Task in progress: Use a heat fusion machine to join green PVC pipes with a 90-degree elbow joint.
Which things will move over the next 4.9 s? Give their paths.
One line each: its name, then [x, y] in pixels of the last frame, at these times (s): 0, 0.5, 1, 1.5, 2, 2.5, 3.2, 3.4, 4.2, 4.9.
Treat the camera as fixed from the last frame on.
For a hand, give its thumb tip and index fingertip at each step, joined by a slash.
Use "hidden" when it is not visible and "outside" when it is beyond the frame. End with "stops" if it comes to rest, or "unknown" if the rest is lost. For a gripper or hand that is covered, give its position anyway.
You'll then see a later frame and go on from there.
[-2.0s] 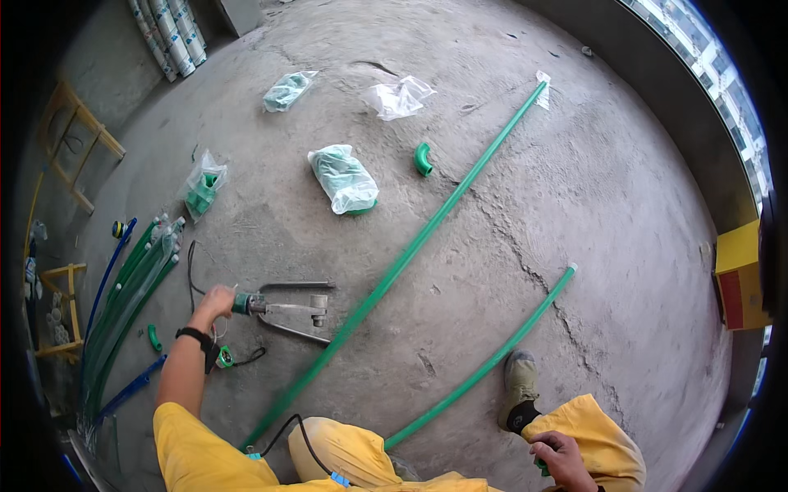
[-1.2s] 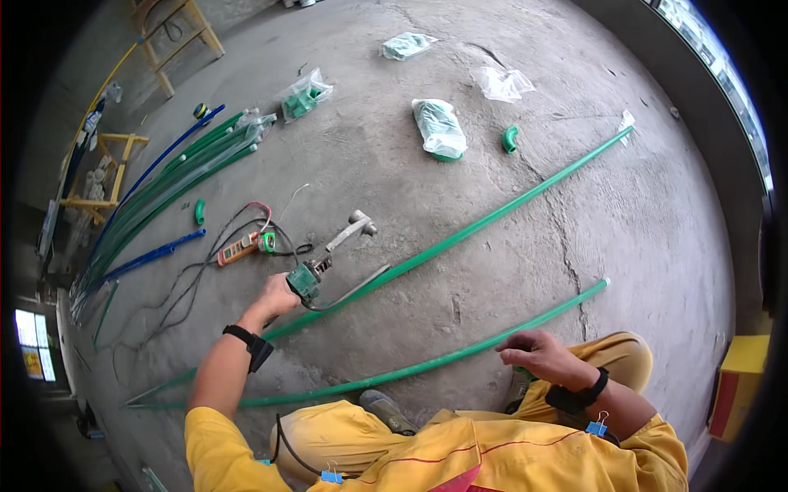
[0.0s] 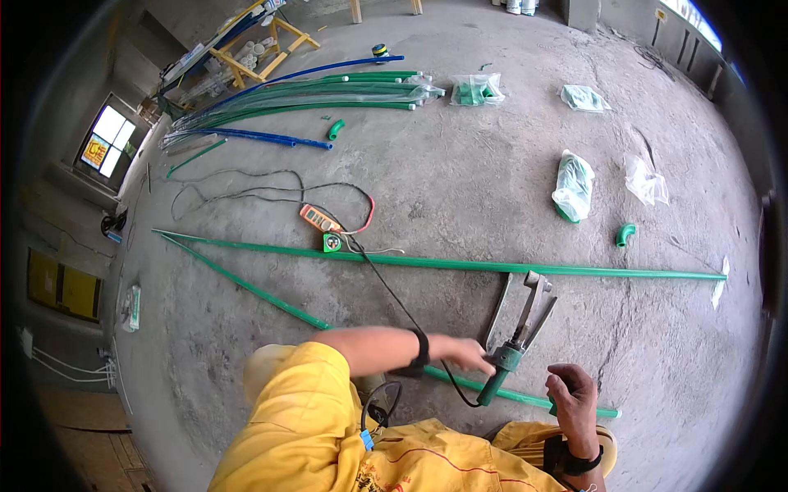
heat fusion machine: [513, 344] [513, 344] [513, 344] [513, 344] [513, 344] [513, 344] [513, 344] [513, 344] [513, 344] [495, 341]
orange power strip: [320, 220] [313, 215] [306, 149] [344, 159] stops
green and grey tape measure: [332, 242] [332, 242] [334, 231] [336, 220] [448, 193] stops
long green pipe: [308, 319] [308, 319] [308, 319] [308, 319] [427, 377] [401, 354] [399, 386] [402, 385] [340, 283] [338, 252]
green elbow fitting: hidden [559, 418] [563, 420] [551, 432] hidden hidden hidden hidden hidden [469, 400]
white pipe end cap: [618, 413] [618, 413] [618, 413] [618, 413] [618, 412] [638, 408] hidden hidden hidden [468, 298]
left hand: [490, 374]/[478, 362] [366, 238]/[367, 235] [339, 114]/[333, 95] [348, 227]/[334, 214] [380, 349]/[378, 342] [366, 366]/[370, 356] [320, 385]/[321, 377] [322, 366]/[324, 361] [280, 287]/[275, 281] [418, 295]/[407, 281]
right hand: [550, 378]/[550, 372] [559, 393]/[559, 393] [564, 396]/[562, 398] [551, 407]/[550, 411] [535, 402]/[536, 402] [560, 410]/[564, 388] [572, 438]/[583, 430] [581, 439]/[589, 433] [545, 391]/[557, 387] [453, 376]/[464, 394]

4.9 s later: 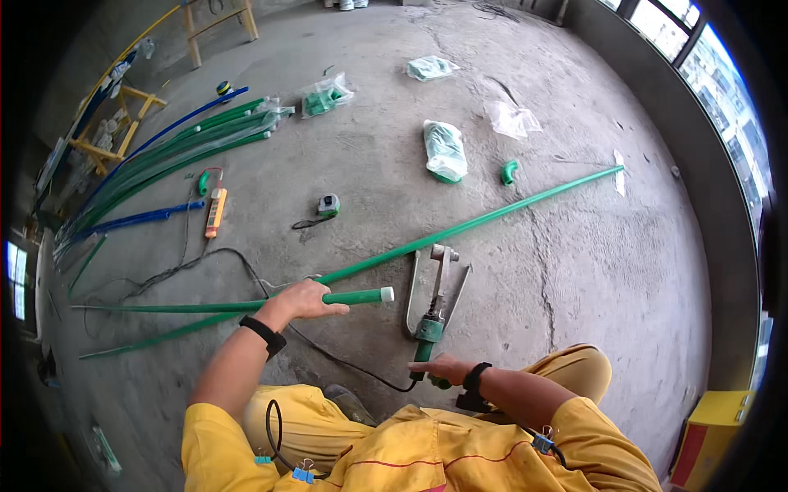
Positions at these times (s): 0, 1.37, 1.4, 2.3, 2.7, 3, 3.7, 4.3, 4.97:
heat fusion machine: [432, 320] [389, 325] [389, 325] [389, 325] [389, 325] [389, 325] [389, 325] [389, 325] [422, 344]
long green pipe: [246, 306] [196, 341] [195, 340] [250, 344] [208, 358] [230, 349] [230, 349] [249, 334] [260, 314]
green elbow fitting: [440, 381] [441, 347] [443, 346] hidden hidden hidden hidden hidden [475, 371]
white pipe end cap: [387, 294] hidden hidden hidden hidden hidden hidden hidden [573, 313]
left hand: [341, 314]/[324, 305] [419, 346]/[408, 331] [420, 344]/[408, 328] [407, 354]/[402, 338] [408, 372]/[404, 356] [386, 337]/[382, 334] [384, 346]/[376, 344] [401, 323]/[393, 320] [402, 320]/[402, 308]
right hand: [412, 369]/[432, 378] [411, 331]/[422, 345] [412, 328]/[423, 343] [403, 363]/[412, 356] [398, 348]/[402, 345] [410, 344]/[411, 340] [418, 332]/[425, 332] [422, 334]/[417, 325] [439, 376]/[456, 376]

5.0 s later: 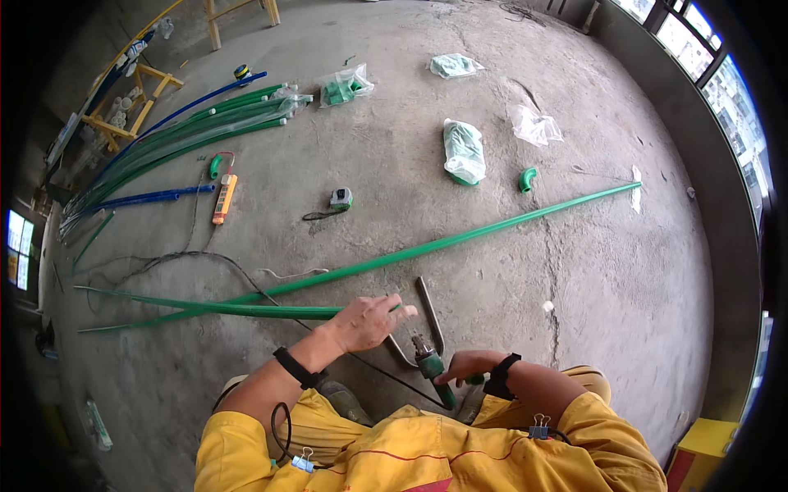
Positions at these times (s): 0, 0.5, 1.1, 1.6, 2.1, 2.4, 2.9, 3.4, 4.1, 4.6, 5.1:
heat fusion machine: [424, 353] [416, 355] [416, 370] stops
long green pipe: [259, 311] [259, 297] [257, 294] [262, 286] [259, 290] [262, 293] [263, 329] [270, 333] stops
green elbow fitting: [474, 379] [476, 349] [478, 312] [453, 288] [444, 287] [447, 293] [446, 338] [448, 342] stops
left hand: [405, 324]/[406, 312] [407, 301]/[399, 283] [370, 292]/[357, 287] [375, 287]/[361, 278] [379, 288]/[367, 285] [379, 297]/[371, 291] [372, 348]/[356, 339] [375, 353]/[364, 341] [376, 354]/[364, 344] stops
right hand: [438, 381]/[455, 382] [410, 398]/[424, 404] [470, 316]/[473, 311] [447, 284]/[443, 283] [444, 278]/[439, 286] [448, 289]/[441, 295] [441, 345]/[439, 336] [443, 350]/[440, 341] [442, 348]/[438, 344] [441, 343]/[437, 347] [441, 337]/[438, 350]

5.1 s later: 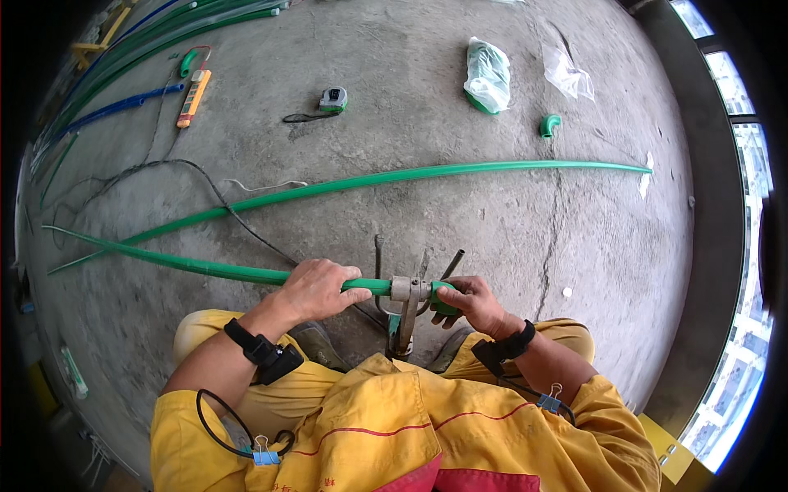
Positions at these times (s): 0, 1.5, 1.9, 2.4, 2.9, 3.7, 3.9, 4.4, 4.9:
long green pipe: [234, 271] [237, 272] [233, 260] [241, 267] [241, 269] [244, 266] [221, 256] [221, 251] [221, 245]
green elbow fitting: [442, 295] [445, 298] [441, 293] [448, 297] [446, 296] [448, 290] [443, 283] [436, 277] [428, 271]
left hand: [367, 295]/[353, 282] [370, 294]/[359, 283] [358, 290]/[322, 284] [365, 298]/[327, 289] [370, 298]/[329, 291] [375, 295]/[335, 288] [369, 287]/[330, 273] [357, 259]/[335, 252] [362, 271]/[332, 256]
right hand: [440, 286]/[431, 296] [441, 277]/[432, 296] [443, 283]/[434, 302] [442, 299]/[439, 309] [439, 309]/[440, 305] [439, 304]/[442, 294] [434, 300]/[442, 293] [418, 287]/[426, 272] [419, 293]/[435, 282]

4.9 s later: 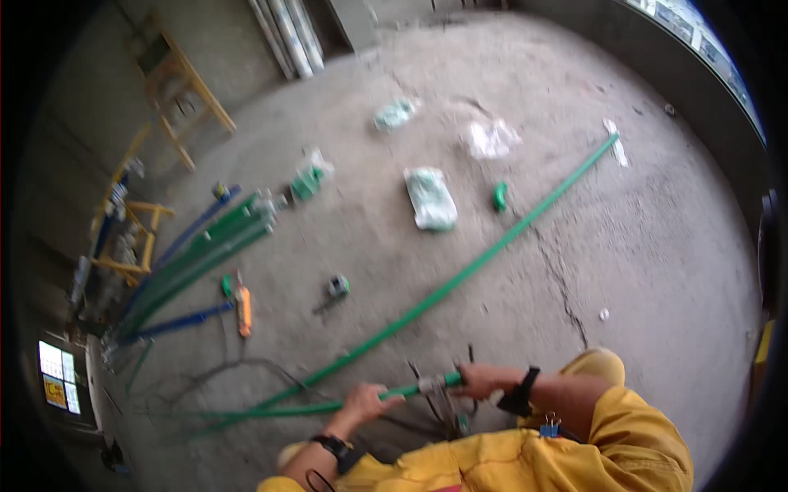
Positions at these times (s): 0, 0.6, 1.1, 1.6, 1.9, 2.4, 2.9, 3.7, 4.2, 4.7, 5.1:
long green pipe: [295, 410] [310, 413] stops
green elbow fitting: [453, 379] [465, 385] [466, 382] [474, 377] [473, 376] [472, 377] [471, 376] [471, 375] [471, 376] [471, 376] [465, 379]
right hand: [450, 398]/[465, 384] [465, 401]/[468, 382] [466, 398]/[467, 377] [472, 395]/[471, 373] [471, 391]/[471, 370] [470, 394]/[471, 372] [469, 394]/[470, 372] [469, 392]/[469, 373] [469, 392]/[470, 373] [469, 390]/[470, 372] [461, 387]/[470, 386]

